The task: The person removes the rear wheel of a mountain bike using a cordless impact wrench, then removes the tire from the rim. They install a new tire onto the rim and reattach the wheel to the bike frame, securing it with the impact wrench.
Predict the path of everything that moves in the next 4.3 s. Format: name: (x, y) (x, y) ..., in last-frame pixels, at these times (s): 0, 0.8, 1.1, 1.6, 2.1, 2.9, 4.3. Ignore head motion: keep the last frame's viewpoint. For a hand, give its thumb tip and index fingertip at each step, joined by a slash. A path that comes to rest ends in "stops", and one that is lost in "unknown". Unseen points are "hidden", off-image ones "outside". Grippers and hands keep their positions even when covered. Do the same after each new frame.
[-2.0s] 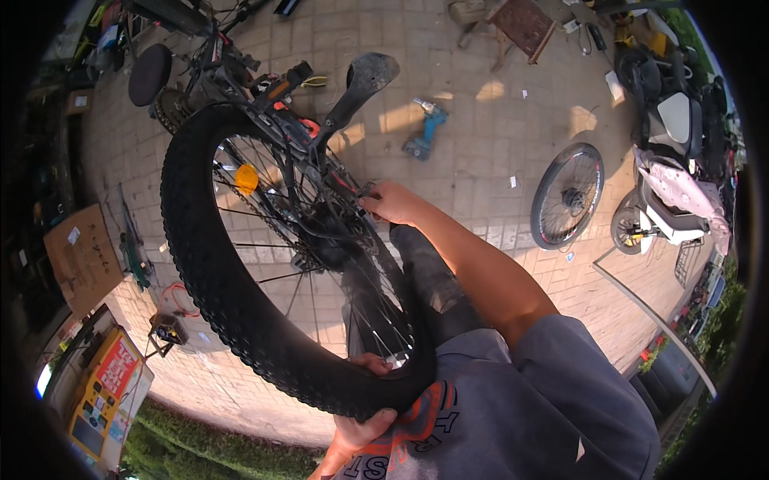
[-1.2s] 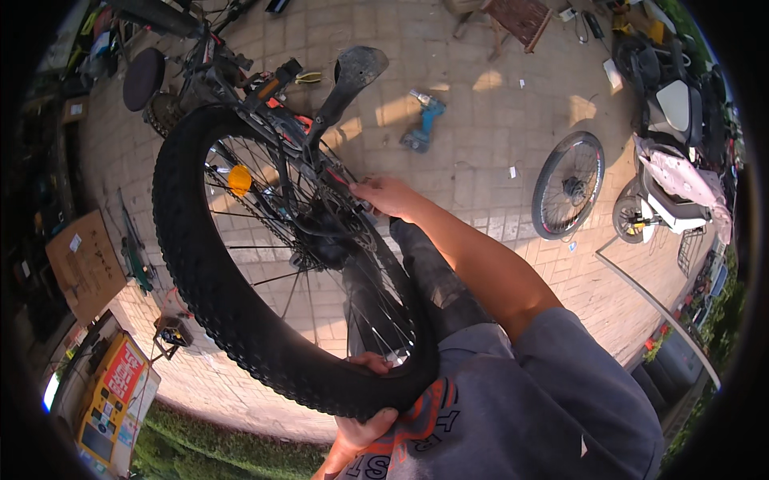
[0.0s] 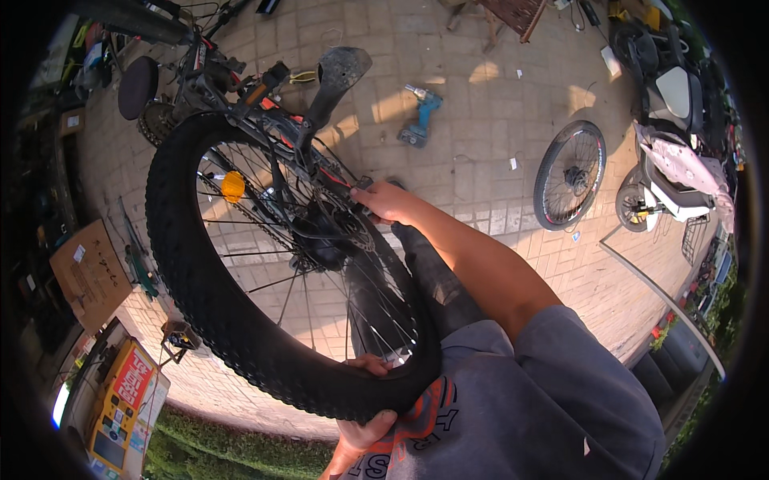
black knobby-tire wheel with hub motor: (310, 245) (318, 245) (315, 246) (314, 247) (293, 256) (265, 282) (295, 282)
left hand: (395, 416)/(363, 358) (391, 416)/(359, 359) (394, 416)/(360, 358) (394, 417)/(359, 360) (410, 409)/(376, 362) (309, 269)/(292, 254) (304, 276)/(303, 270)
right hand: (351, 196)/(357, 209) (342, 208)/(350, 210) (352, 208)/(348, 205) (360, 213)/(352, 201) (355, 214)/(356, 207) (378, 457)/(342, 335) (350, 456)/(323, 376)

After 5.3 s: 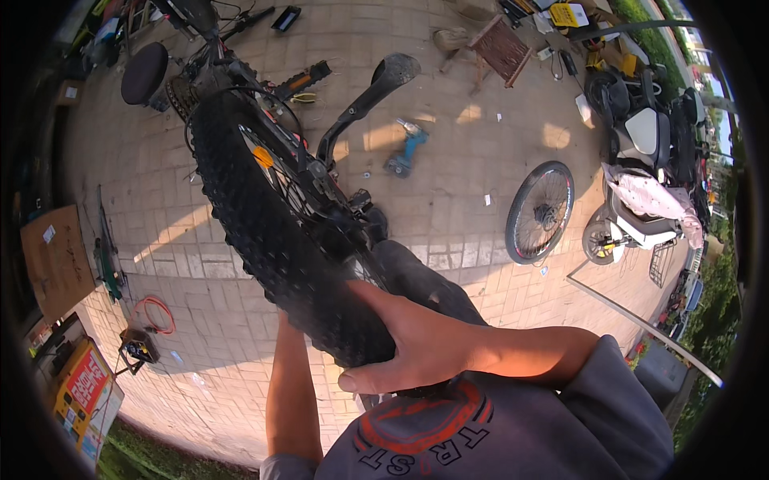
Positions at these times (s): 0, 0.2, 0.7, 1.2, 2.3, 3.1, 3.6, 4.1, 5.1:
black knobby-tire wheel with hub motor: (310, 235) (292, 248) (317, 246) (285, 277) (277, 270) (258, 266) (258, 263) (271, 249) (265, 250)
rusty bicycle chain: hidden hidden (237, 236) (237, 236) (258, 180) (255, 204) (282, 175) (267, 180) (198, 210)
black rear derailleur: hidden (292, 259) (282, 273) (282, 273) (282, 273) (282, 273) (308, 255) (320, 256) (315, 259)
left hand: (301, 256)/(304, 258) (299, 264)/(304, 268) (436, 376)/(438, 335) (400, 372)/(408, 326) (284, 220)/(282, 214) (291, 280)/(300, 270) (294, 247)/(306, 262) (307, 221)/(309, 224) (296, 244)/(326, 260)
right hand: (347, 386)/(326, 296) (328, 365)/(316, 291) (282, 267)/(297, 239) (235, 128)/(255, 164) (373, 387)/(376, 296) (334, 375)/(341, 298) (340, 375)/(347, 315) (358, 369)/(376, 277) (339, 376)/(364, 290)

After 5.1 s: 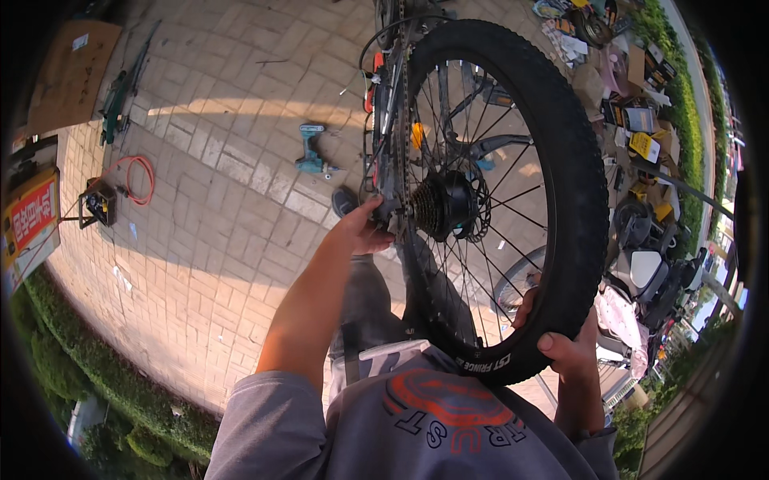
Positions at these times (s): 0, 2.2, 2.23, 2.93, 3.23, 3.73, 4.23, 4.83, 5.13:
black knobby-tire wheel with hub motor: (469, 204) (434, 202) (430, 204) (414, 203) (401, 193) (412, 183) (418, 180) (438, 182) (435, 176)
rusty bicycle chain: (405, 130) (405, 130) (405, 130) (408, 142) (412, 130) (419, 132) (422, 147) stops
black rear derailleur: (389, 218) (397, 227) (398, 227) (416, 237) (416, 236) (411, 235) (402, 234) (396, 231) (395, 230)
left hand: (382, 195)/(390, 224) (389, 206)/(397, 223) (390, 205)/(398, 223) (400, 224)/(399, 223) (398, 226)/(396, 221) (395, 226)/(396, 226) (388, 218)/(394, 226) stops
right hand: (543, 340)/(539, 281) (524, 333)/(528, 271) (527, 334)/(531, 271) (513, 327)/(518, 265) (474, 298)/(485, 248) (458, 307)/(467, 266) (445, 291)/(456, 255) (460, 271)/(467, 238) (474, 209)/(470, 199)

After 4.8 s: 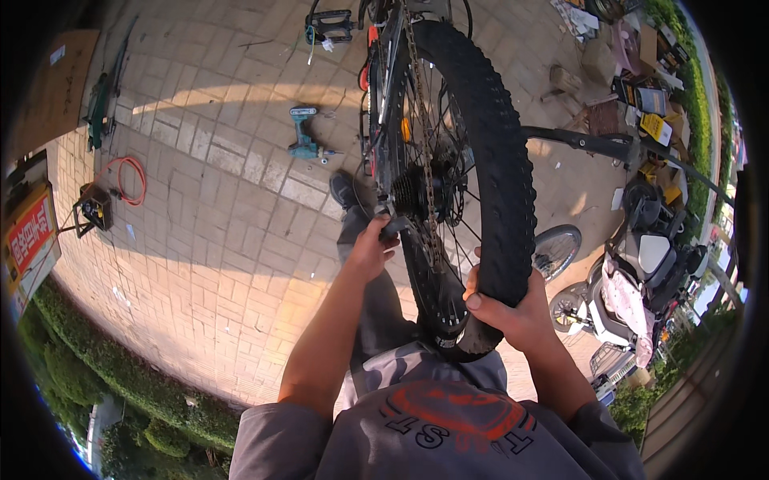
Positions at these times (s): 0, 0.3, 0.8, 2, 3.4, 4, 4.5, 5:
black knobby-tire wheel with hub motor: (447, 190) (444, 183) (457, 180) (459, 180) (427, 173) (444, 175) (475, 182) (472, 185)
rusty bicycle chain: (425, 138) (424, 138) (416, 146) hidden (433, 143) (468, 143) stops
black rear derailleur: (398, 227) (397, 226) (391, 224) (373, 216) (399, 223) (386, 201) stops
left hand: (384, 214)/(391, 221) (385, 215)/(390, 219) (376, 211)/(390, 222) (359, 226)/(371, 227) (383, 210)/(394, 224) (360, 190)/(351, 193) (486, 332)/(444, 273) (501, 317)/(458, 266)
right hand: (472, 298)/(480, 253) (493, 232)/(485, 207) (465, 346)/(466, 279) (462, 317)/(472, 228) (484, 280)/(475, 252) (505, 238)/(488, 223) (440, 175)/(438, 177) (440, 175)/(439, 177)

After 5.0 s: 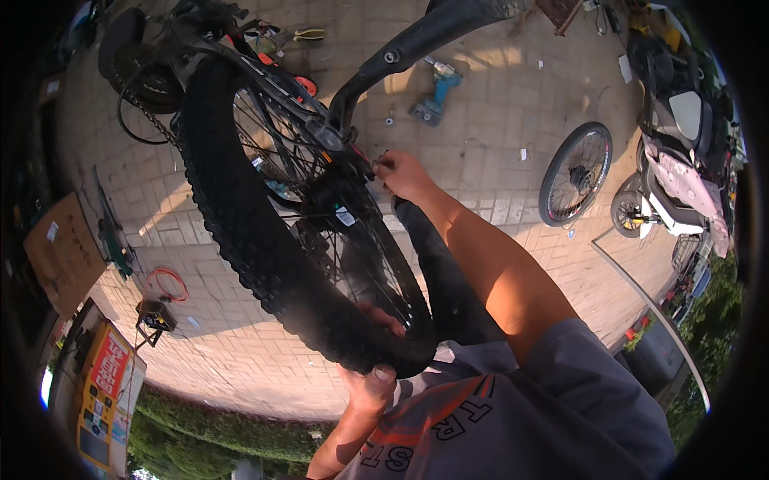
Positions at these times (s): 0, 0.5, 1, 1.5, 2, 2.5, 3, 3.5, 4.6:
black knobby-tire wheel with hub motor: (317, 214) (321, 216) (295, 212) (331, 192) (330, 190) (330, 190) (324, 192) (340, 189) (323, 185)
left hand: (393, 371)/(364, 300) (281, 347)/(295, 303) (311, 234)/(303, 194) (316, 232)/(321, 198) (318, 233)/(321, 202) (315, 226)/(320, 205) (317, 223)/(319, 208) (312, 238)/(299, 221) (322, 233)/(327, 228)
right hand: (374, 168)/(378, 168) (417, 280)/(405, 250) (417, 354)/(450, 296) (430, 370)/(502, 299) (411, 394)/(482, 307) (406, 397)/(485, 308) (401, 403)/(469, 314) (434, 402)/(494, 311) (408, 391)/(456, 325)

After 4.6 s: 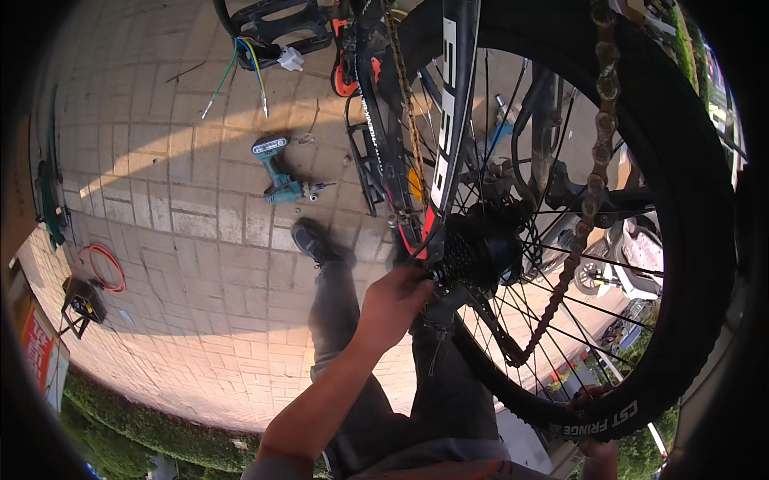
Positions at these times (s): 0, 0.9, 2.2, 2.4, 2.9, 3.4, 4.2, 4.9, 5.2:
black knobby-tire wheel with hub motor: (511, 240) (514, 246) (513, 256) (511, 252) (513, 257) (516, 265) (503, 247) (513, 248) (533, 247)
left hand: (432, 286)/(424, 275) (418, 281)/(416, 271) (416, 282)/(400, 235) (419, 284)/(405, 229) (424, 286)/(417, 236) (420, 283)/(417, 231) (427, 282)/(427, 235) (431, 283)/(431, 240) (431, 286)/(435, 239)
right hand: (576, 445)/(602, 385) (575, 465)/(553, 432) (578, 475)/(568, 410) (570, 476)/(557, 418) (584, 470)/(563, 417) (584, 470)/(563, 426) (612, 439)/(580, 403) (630, 409)/(604, 412) (606, 403)/(615, 395)

